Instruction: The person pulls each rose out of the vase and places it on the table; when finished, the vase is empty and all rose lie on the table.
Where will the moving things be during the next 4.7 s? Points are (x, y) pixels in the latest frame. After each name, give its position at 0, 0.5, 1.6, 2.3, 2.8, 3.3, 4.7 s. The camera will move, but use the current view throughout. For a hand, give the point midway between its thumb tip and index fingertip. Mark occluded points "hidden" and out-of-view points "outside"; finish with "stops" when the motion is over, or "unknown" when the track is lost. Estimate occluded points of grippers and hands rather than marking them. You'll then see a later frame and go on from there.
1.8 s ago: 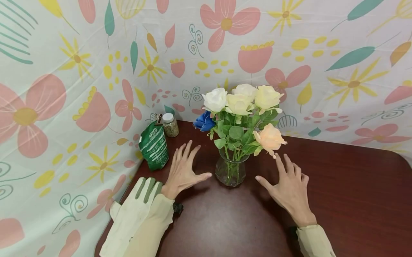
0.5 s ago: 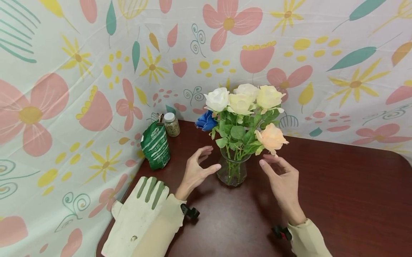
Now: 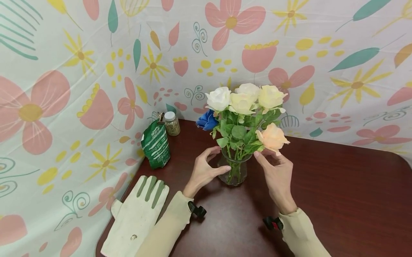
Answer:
peach rose: (271, 140) (270, 138) (270, 135) (276, 131) (283, 125) (298, 119) (373, 107)
right hand: (264, 153) (264, 142) (265, 139) (269, 137) (276, 132) (286, 126) (351, 113)

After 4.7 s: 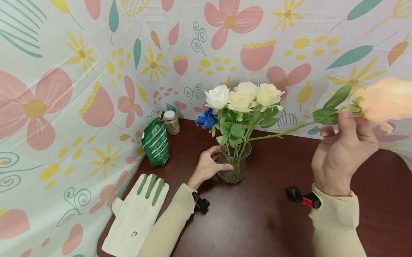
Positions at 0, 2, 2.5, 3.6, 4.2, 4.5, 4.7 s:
peach rose: (367, 104) (348, 143) (341, 152) (337, 154) (332, 152) stops
right hand: (346, 110) (355, 149) (348, 162) (353, 163) (339, 149) (321, 143) (304, 140)

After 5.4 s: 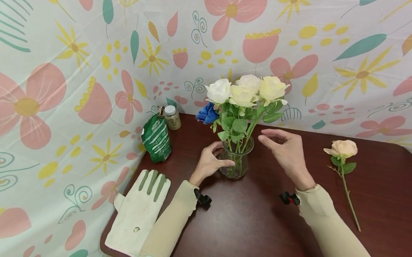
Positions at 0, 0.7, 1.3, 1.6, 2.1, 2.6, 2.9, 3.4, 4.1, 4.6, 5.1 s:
pale yellow rose: (272, 91) (272, 91) (276, 88) (284, 83) (299, 74) (319, 67) (334, 64) (364, 60) (395, 69) (400, 83) (398, 99)
right hand: (266, 134) (255, 131) (258, 128) (262, 125) (271, 118) (280, 112) (289, 110) (304, 107) (328, 103) (350, 104) (365, 113)

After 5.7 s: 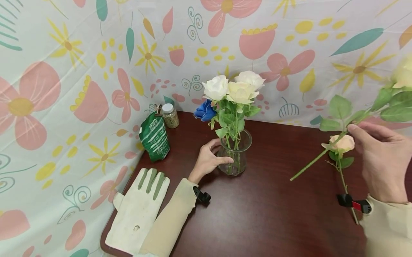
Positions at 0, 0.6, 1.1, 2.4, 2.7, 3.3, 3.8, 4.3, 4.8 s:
pale yellow rose: (394, 93) (370, 103) (343, 122) (324, 139) (322, 140) stops
right hand: (359, 123) (350, 140) (340, 155) (334, 170) (334, 170) (336, 170) (335, 164) (316, 151) (292, 144)

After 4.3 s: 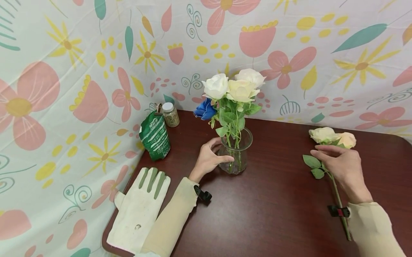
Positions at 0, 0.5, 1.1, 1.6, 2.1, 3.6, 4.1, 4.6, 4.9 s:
pale yellow rose: (241, 92) (241, 92) (241, 92) (241, 92) (241, 92) (252, 85) (261, 80) (276, 73) (288, 69)
right hand: (318, 149) (293, 143) (257, 131) (245, 122) (242, 119) (246, 117) (252, 113) (259, 107) (267, 103)

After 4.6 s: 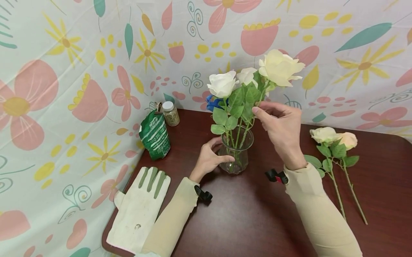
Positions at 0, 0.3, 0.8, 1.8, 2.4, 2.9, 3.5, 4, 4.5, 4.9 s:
pale yellow rose: (278, 73) (290, 69) (318, 61) (377, 60) (407, 65) (410, 76) (398, 84) (358, 100) (337, 112) (322, 121)
right hand: (261, 107) (269, 103) (287, 97) (325, 90) (359, 87) (372, 95) (359, 111) (338, 125) (328, 136) (319, 144)

